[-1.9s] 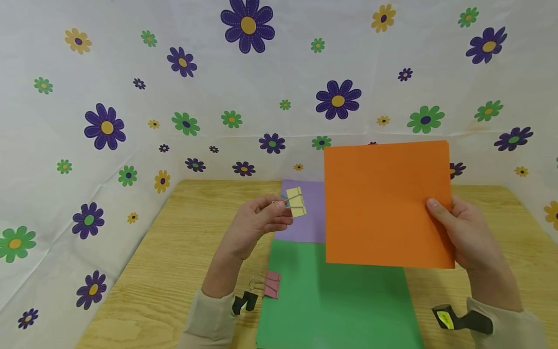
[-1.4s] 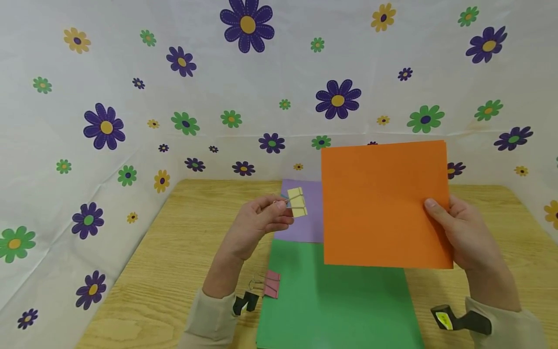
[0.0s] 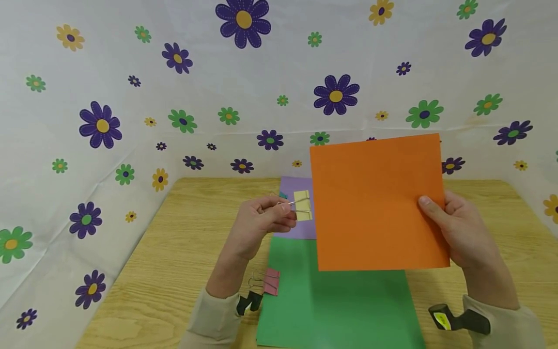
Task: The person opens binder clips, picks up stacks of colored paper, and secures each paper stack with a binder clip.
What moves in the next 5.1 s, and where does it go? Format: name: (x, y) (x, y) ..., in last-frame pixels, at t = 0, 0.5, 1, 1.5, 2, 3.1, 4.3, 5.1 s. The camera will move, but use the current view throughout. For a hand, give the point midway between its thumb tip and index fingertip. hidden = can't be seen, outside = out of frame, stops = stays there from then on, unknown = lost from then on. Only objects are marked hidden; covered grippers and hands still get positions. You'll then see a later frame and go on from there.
orange paper stack: (379, 205) (378, 206) (376, 207) (369, 210) (366, 211) (360, 215) (357, 216) (365, 211)
right hand: (398, 197) (396, 198) (394, 199) (389, 200) (386, 200) (378, 205) (376, 211) (384, 202)

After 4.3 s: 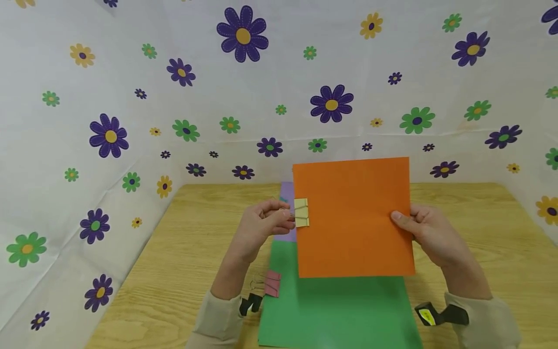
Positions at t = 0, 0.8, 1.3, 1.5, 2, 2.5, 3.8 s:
orange paper stack: (353, 218) (360, 213) (368, 214) (372, 213) (387, 213) (406, 214) (453, 230)
yellow binder clip: (301, 212) (307, 209) (315, 211) (319, 210) (333, 212) (352, 211) (400, 222)
left hand: (281, 209) (286, 207) (292, 210) (298, 210) (311, 216) (328, 213) (373, 223)
right hand: (371, 214) (378, 205) (383, 206) (389, 204) (402, 204) (417, 207) (462, 222)

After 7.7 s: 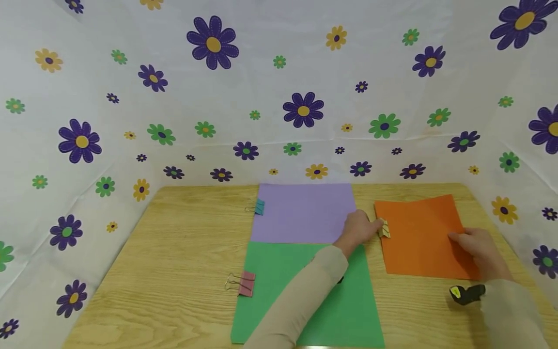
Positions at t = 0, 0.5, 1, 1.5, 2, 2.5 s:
left hand: (361, 223) (362, 222) (361, 225) (352, 224) (340, 218) (331, 210)
right hand: (437, 227) (435, 229) (440, 225) (448, 231) (451, 233) unknown

